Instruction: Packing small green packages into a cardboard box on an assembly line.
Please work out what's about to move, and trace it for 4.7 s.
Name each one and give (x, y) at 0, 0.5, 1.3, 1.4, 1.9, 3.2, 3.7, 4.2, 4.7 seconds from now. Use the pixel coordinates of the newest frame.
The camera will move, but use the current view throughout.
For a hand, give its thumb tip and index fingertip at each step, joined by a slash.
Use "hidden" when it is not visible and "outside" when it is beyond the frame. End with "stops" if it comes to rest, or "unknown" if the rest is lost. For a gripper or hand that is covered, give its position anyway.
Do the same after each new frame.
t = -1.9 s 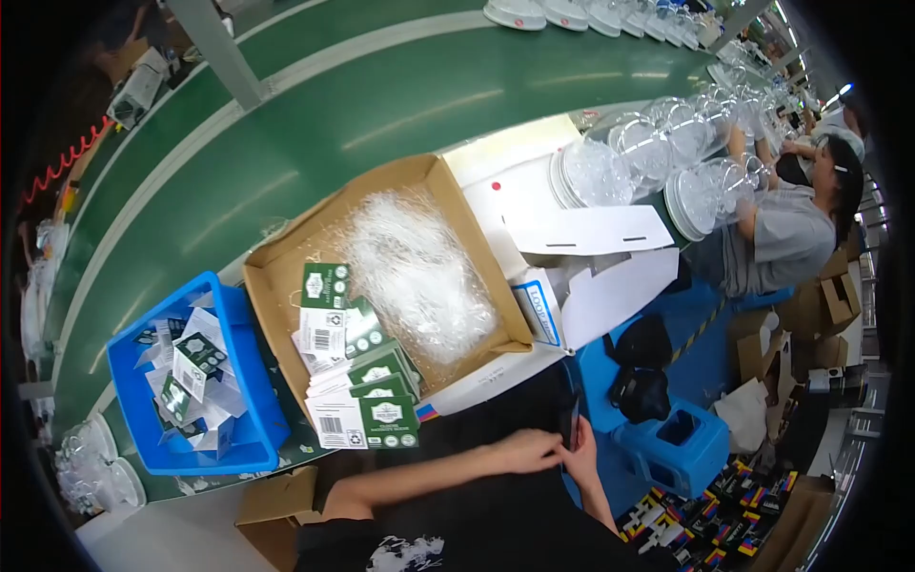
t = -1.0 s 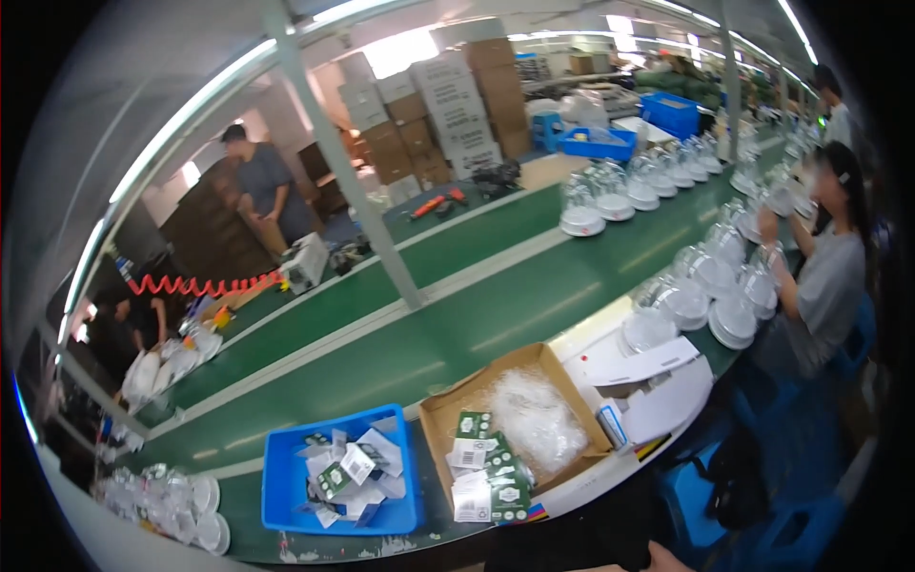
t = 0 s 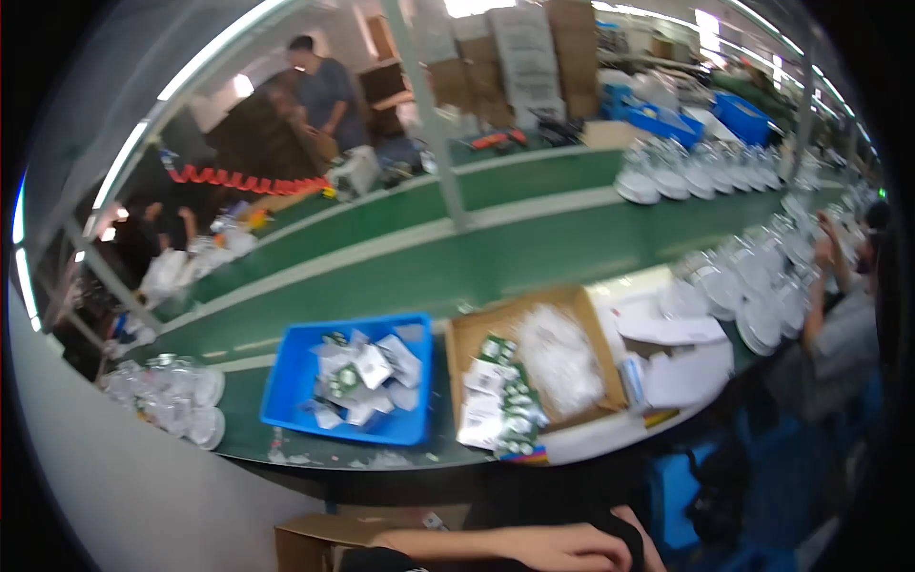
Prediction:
left hand: (609, 571)/(615, 571) (477, 501)/outside (475, 318)/(493, 341) (492, 311)/(494, 327) (495, 386)/(502, 342) (490, 395)/(511, 343) (487, 352)/(513, 358) (474, 368)/(495, 345) (476, 353)/(491, 337)
right hand: (579, 500)/(582, 494) (591, 522)/(594, 523) (613, 535)/(614, 529) (627, 511)/(627, 506) (529, 343)/(531, 339) (502, 332)/(515, 333) (487, 338)/(492, 337) (497, 350)/(489, 342) (516, 353)/(510, 345)

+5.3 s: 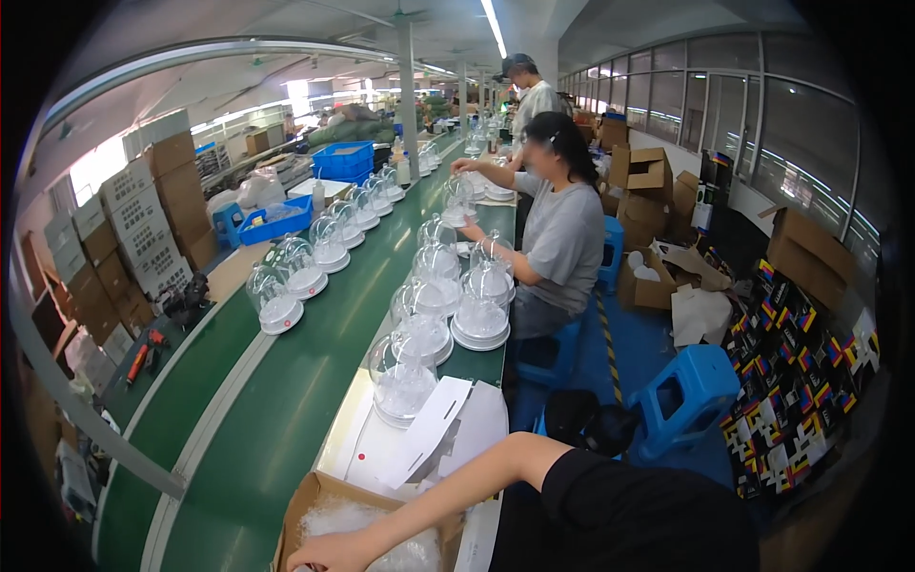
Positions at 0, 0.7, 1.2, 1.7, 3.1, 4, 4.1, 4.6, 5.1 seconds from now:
white carton with open flaps and blue label: (455, 433) (455, 433) (455, 433) (455, 433) (455, 433) (455, 433) (455, 433) (458, 454) (419, 441)
right hand: outside outside outside (312, 567)/(308, 562) (254, 506)/(250, 505) (334, 430)/(320, 425) (411, 414)/(401, 414) (509, 506)/(498, 510) (406, 501)/(384, 494)

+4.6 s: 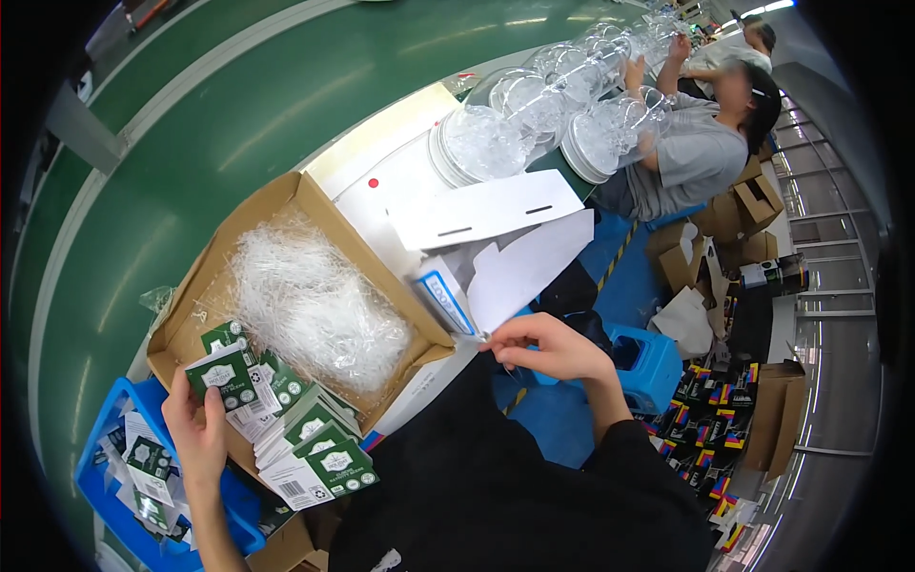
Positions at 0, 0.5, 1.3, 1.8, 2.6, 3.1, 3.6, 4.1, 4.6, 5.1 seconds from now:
white carton with open flaps and blue label: (489, 255) (477, 216) stops
green and white folding tag: (222, 380) (224, 378) (230, 397) (207, 354) (234, 245) (253, 247) (241, 224) (238, 226) (249, 248) (240, 242)
thin clear plastic loop fastener: hidden hidden hidden (280, 145) (288, 156) (257, 200) (261, 207) (262, 208) hidden hidden
left hand: (211, 389)/(204, 365) (212, 387)/(209, 373) (220, 392)/(213, 357) (198, 341)/(193, 303) (234, 204)/(242, 205) (256, 211)/(258, 203) (253, 213)/(247, 195) (251, 222)/(246, 205) (250, 229)/(249, 210) (251, 235)/(250, 211)
right hand: (502, 356)/(486, 350) (402, 274)/(380, 245) (238, 189)/(227, 187) (288, 149)/(280, 146) (286, 170)/(289, 149) (273, 211)/(268, 196) (280, 202)/(282, 195) (277, 206)/(280, 199) (256, 225)/(263, 219) (256, 226)/(266, 223)

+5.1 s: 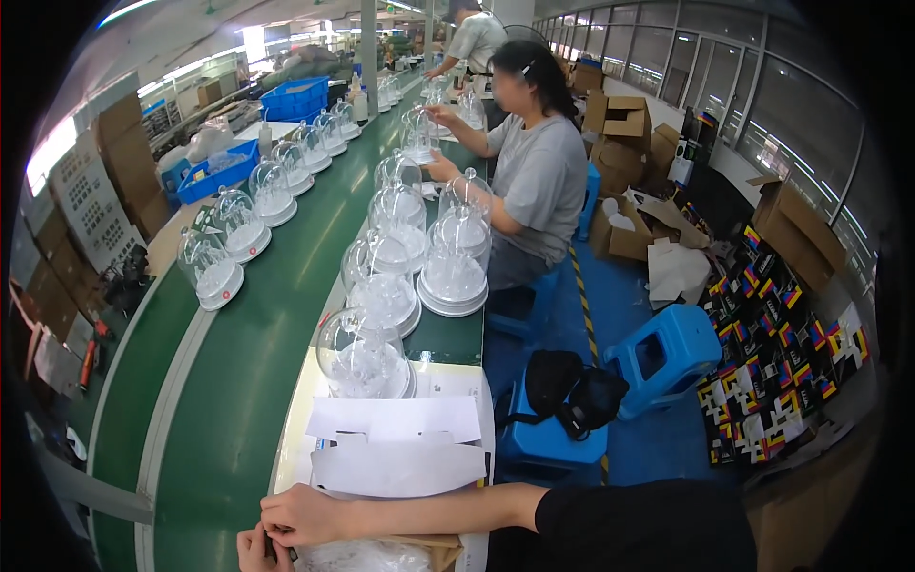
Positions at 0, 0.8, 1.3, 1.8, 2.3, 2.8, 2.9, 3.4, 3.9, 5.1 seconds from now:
green and white folding tag: (274, 546) (282, 542) (260, 534) (254, 531) (286, 559) (293, 544) (293, 541) (292, 551) stops
left hand: (278, 539)/(266, 524) (261, 536)/(258, 533) (252, 538)/(256, 542) (255, 546)/(268, 550) (240, 548)/(248, 559) (263, 543)/(261, 538) (263, 540)/(260, 536) (262, 541)/(261, 539) (266, 543)/(261, 537) (267, 546)/(254, 535)
right hand: (276, 532)/(281, 527) (270, 533)/(272, 525) (272, 548)/(264, 543) (274, 552)/(267, 549) (261, 526)/(259, 533) (262, 525)/(255, 523) (264, 526)/(259, 523) (269, 538)/(265, 532) (271, 539)/(269, 533) (276, 540)/(274, 535)

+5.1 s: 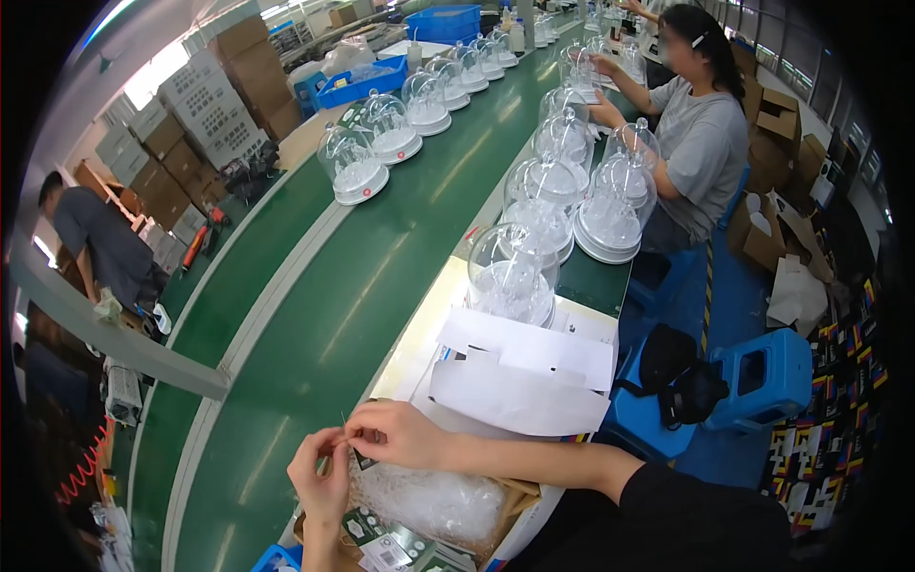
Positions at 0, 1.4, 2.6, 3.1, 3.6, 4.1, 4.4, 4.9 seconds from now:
green and white folding tag: (365, 455) (376, 421) (379, 412) (378, 429) (250, 550) hidden hidden hidden
green and white folding tag: (376, 542) (376, 542) (376, 542) (376, 542) (376, 542) (376, 542) (376, 542) (339, 538)
thin clear plastic loop fastener: (346, 430) (358, 396) (367, 378) (358, 397) hidden hidden hidden hidden
left hand: (342, 446)/(334, 432) (359, 446)/(357, 431) (340, 430)/(333, 412) (365, 436)/(345, 401) (237, 563)/(227, 548) (374, 546)/(335, 523) (383, 532)/(347, 509) (341, 530)/(295, 503)
right hand: (356, 441)/(355, 436) (365, 384)/(359, 388) (371, 375)/(368, 376) (365, 389)/(361, 386) (361, 426)/(357, 416) (380, 456)/(381, 455) (381, 457)/(377, 454) (373, 451)/(372, 444)

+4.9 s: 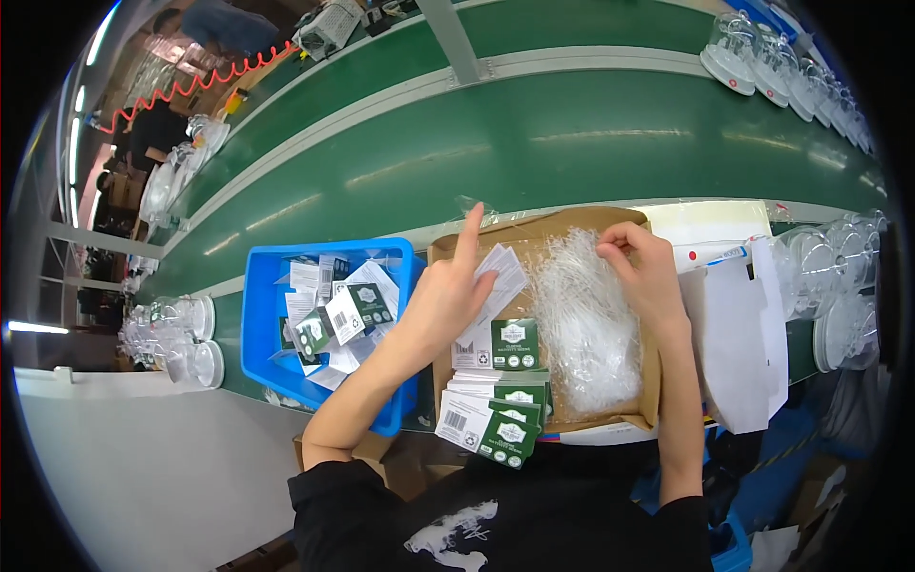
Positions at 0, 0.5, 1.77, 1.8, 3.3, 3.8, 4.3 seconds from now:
green and white folding tag: (493, 283) (506, 260) (524, 286) (525, 282) (581, 262) (579, 275) (579, 296)
thin clear plastic loop fastener: hidden (588, 233) (598, 233) (602, 224) (641, 207) (600, 216) (602, 236)
left hand: (488, 276)/(477, 214) (491, 268)/(480, 206) (492, 270)/(521, 258) (502, 271)/(524, 256) (587, 200)/(583, 227) (594, 219)/(587, 243) (602, 244)/(595, 256)
right hand: (604, 248)/(609, 243) (606, 249)/(603, 235) (613, 236)/(607, 221) (619, 233)/(612, 218) (649, 215)/(642, 204) (610, 244)/(606, 219) (611, 238)/(607, 236)

